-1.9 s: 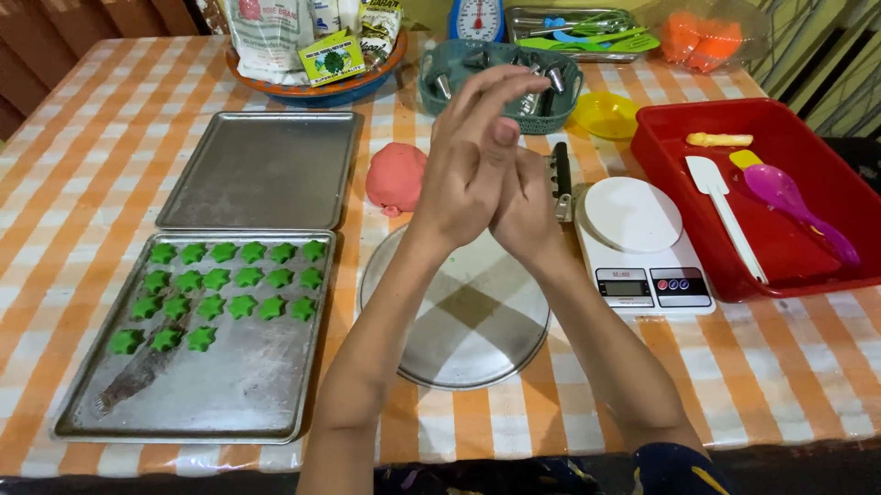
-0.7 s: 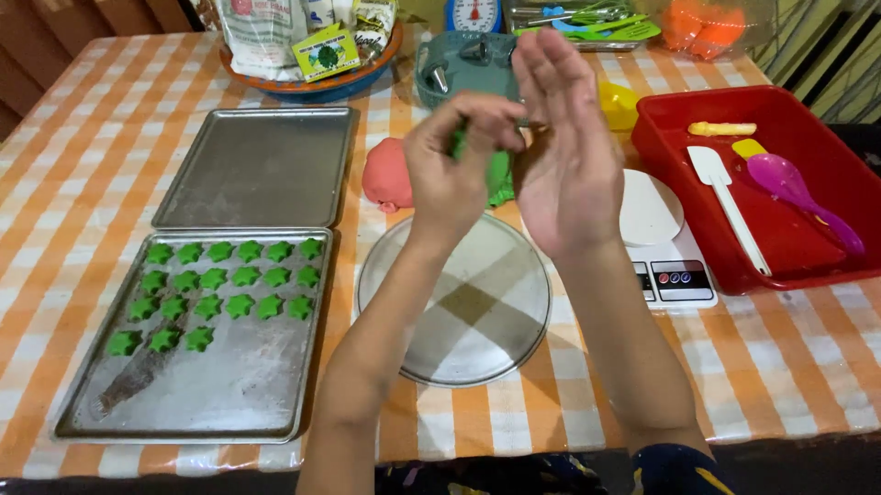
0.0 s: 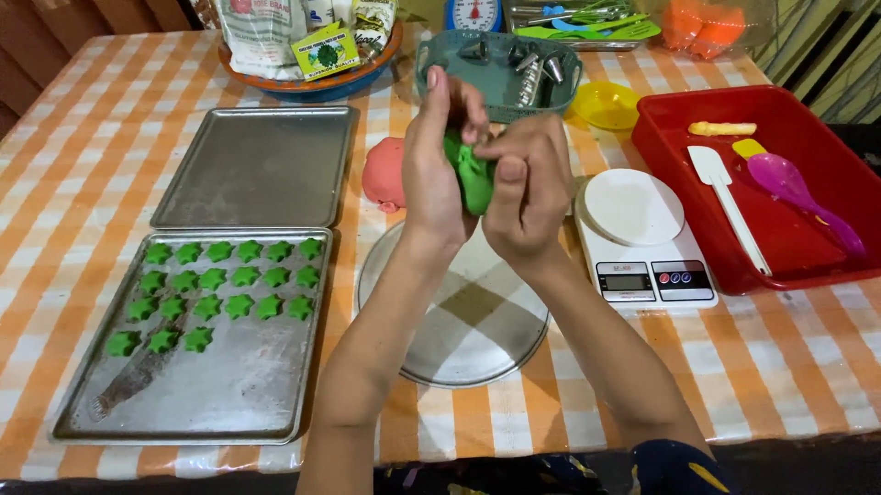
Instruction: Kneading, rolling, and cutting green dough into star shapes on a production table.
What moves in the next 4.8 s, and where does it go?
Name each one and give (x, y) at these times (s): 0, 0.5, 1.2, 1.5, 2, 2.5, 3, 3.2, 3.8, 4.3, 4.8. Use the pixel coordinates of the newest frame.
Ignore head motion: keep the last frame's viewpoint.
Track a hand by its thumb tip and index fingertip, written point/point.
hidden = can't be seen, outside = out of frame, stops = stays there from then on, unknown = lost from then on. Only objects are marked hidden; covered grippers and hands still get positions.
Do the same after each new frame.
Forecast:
small smooth green dough ball: (471, 176) (486, 183) (540, 181) (619, 297) (542, 168) (513, 187) (525, 178) (527, 180) (522, 214) (519, 209) (521, 162)
left hand: (440, 80)/(479, 123) (462, 95)/(499, 45) (557, 143)/(525, 169) (587, 180)/(592, 225) (525, 111)/(519, 144) (487, 111)/(517, 46) (566, 157)/(520, 160) (523, 119)/(496, 154) (508, 137)/(547, 87) (514, 152)/(533, 51) (537, 159)/(552, 86)
right hand: (511, 159)/(485, 154) (501, 135)/(486, 140) (626, 119)/(561, 162) (556, 100)/(509, 101) (608, 99)/(553, 135) (538, 120)/(510, 134) (595, 103)/(545, 156) (616, 115)/(540, 122) (593, 111)/(543, 197) (557, 124)/(541, 177) (618, 119)/(556, 100)

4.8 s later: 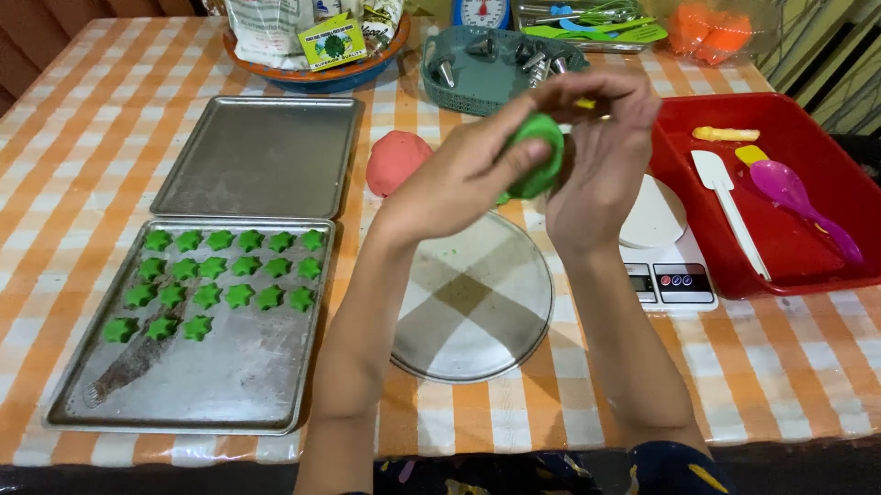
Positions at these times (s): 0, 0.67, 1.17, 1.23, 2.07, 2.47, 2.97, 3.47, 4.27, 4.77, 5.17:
small smooth green dough ball: (534, 155) (506, 187) (475, 210) (472, 212) (446, 231) (452, 289) (458, 272) (463, 256) (450, 252) (467, 272) (474, 269)
left hand: (551, 153)/(568, 80) (508, 86)/(536, 44) (570, 109)/outside (562, 148)/(550, 72) (448, 351)/(402, 293) (451, 352)/(400, 293) (456, 353)/(402, 308) (446, 354)/(399, 295) stops
right hand: (638, 113)/(573, 93) (527, 125)/(532, 54) (439, 184)/(426, 159) (432, 197)/(418, 170) (419, 200)/(398, 180) (454, 294)/(431, 279) (367, 311)/(371, 270) (437, 232)/(429, 196) (385, 213)/(391, 180) (438, 253)/(431, 221) (363, 289)/(349, 239)

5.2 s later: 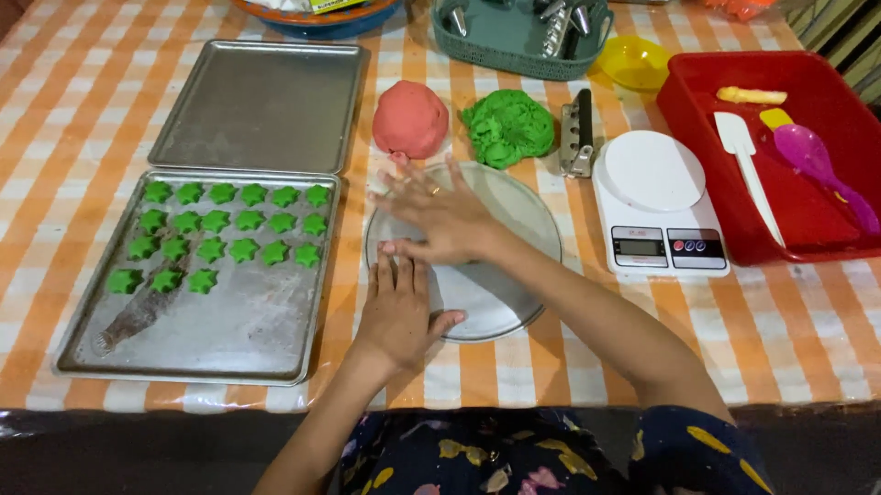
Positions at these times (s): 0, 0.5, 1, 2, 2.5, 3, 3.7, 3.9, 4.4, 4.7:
small smooth green dough ball: (497, 232) (506, 227) (485, 257) (487, 213) (478, 213) (483, 215) (472, 216) (472, 221) (480, 217) (477, 225)
left hand: (463, 319)/(418, 259) (480, 330)/(432, 267) (473, 329)/(419, 268) (468, 326)/(421, 262) (461, 316)/(429, 251) (493, 245)/(467, 203) (456, 227)/(469, 214) (460, 218)/(471, 201) (471, 227)/(474, 218) (469, 230)/(474, 229)
right hand: (383, 250)/(367, 199) (473, 196)/(462, 164) (455, 229)/(439, 208) (485, 195)/(470, 186) (482, 218)/(469, 196) (500, 224)/(467, 182) (466, 225)/(443, 194) (477, 204)/(447, 193) (493, 185)/(448, 187) (474, 198)/(454, 204)

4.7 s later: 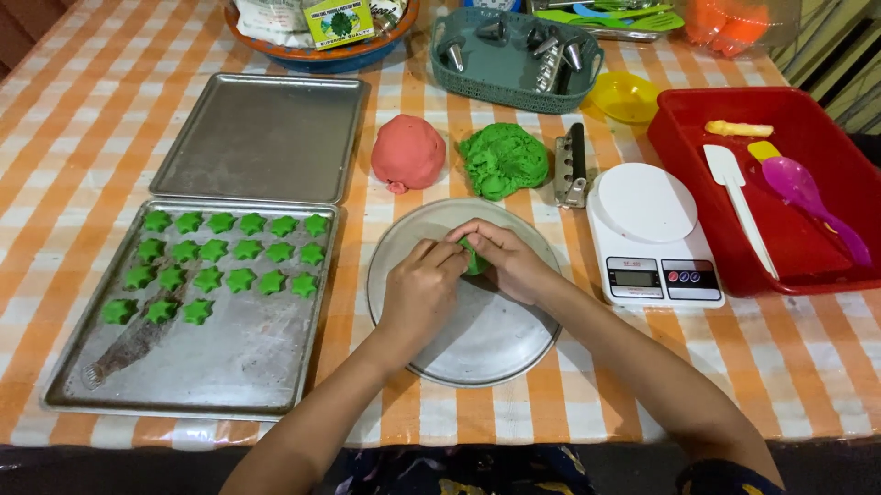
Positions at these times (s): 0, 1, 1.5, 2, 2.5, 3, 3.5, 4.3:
small smooth green dough ball: (471, 256) (486, 258) (493, 260) (490, 249) (486, 239) (479, 251) (471, 263) (486, 251)
left hand: (463, 261)/(468, 260) (464, 356)/(418, 289) stops
right hand: (468, 229)/(449, 235) (395, 247)/(395, 186) (473, 268)/(466, 221) (372, 295)/(357, 242) (455, 213)/(451, 167) (421, 319)/(412, 265) (431, 245)/(419, 201) (461, 206)/(453, 161)

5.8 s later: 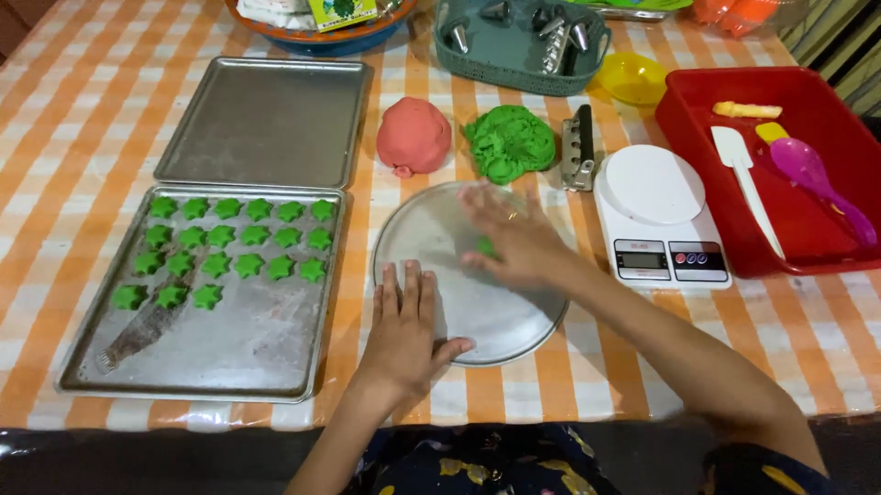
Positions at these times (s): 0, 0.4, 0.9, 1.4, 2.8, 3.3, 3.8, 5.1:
small smooth green dough ball: (493, 247) (460, 246) (493, 240) hidden (484, 258) hidden hidden (480, 263)
right hand: (459, 263)/(455, 202) (383, 233)/(391, 190) (461, 247)/(453, 216) (392, 274)/(391, 234) (473, 292)/(467, 249) (415, 272)/(410, 235) (411, 277)/(403, 233) (772, 207)/(753, 212)

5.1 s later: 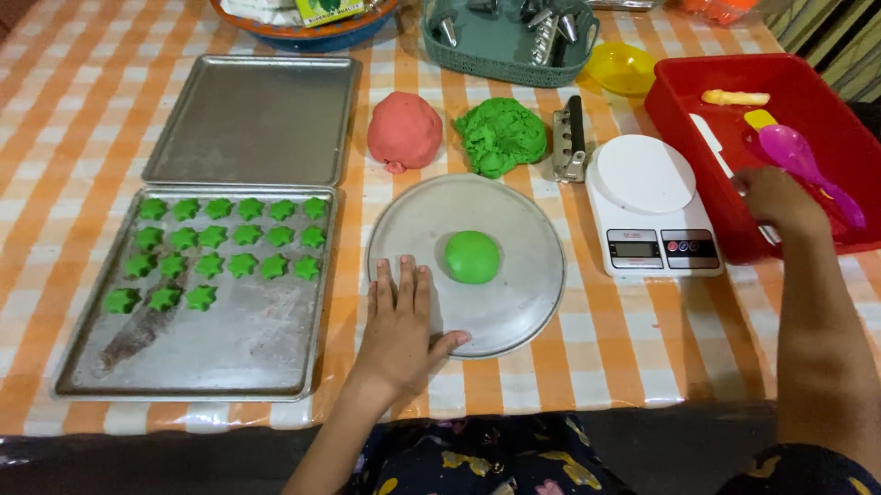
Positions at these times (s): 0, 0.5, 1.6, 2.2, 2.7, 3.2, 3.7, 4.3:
steel rolling pin: hidden (791, 73) (472, 252) (475, 266) (474, 235) (473, 233) (476, 263) (479, 283)
left hand: (466, 332)/(422, 267) (465, 333)/(421, 264) (427, 265)/(430, 236) (442, 297)/(433, 257) (458, 228)/(443, 197) (451, 226)/(443, 188) (453, 290)/(441, 242) (452, 325)/(442, 275)
right hand: (757, 195)/(739, 200) (775, 136)/(808, 128) (511, 264)/(515, 219) (519, 289)/(521, 246) (491, 220)/(491, 184) (493, 220)/(492, 191) (508, 293)/(515, 244) (553, 291)/(526, 274)

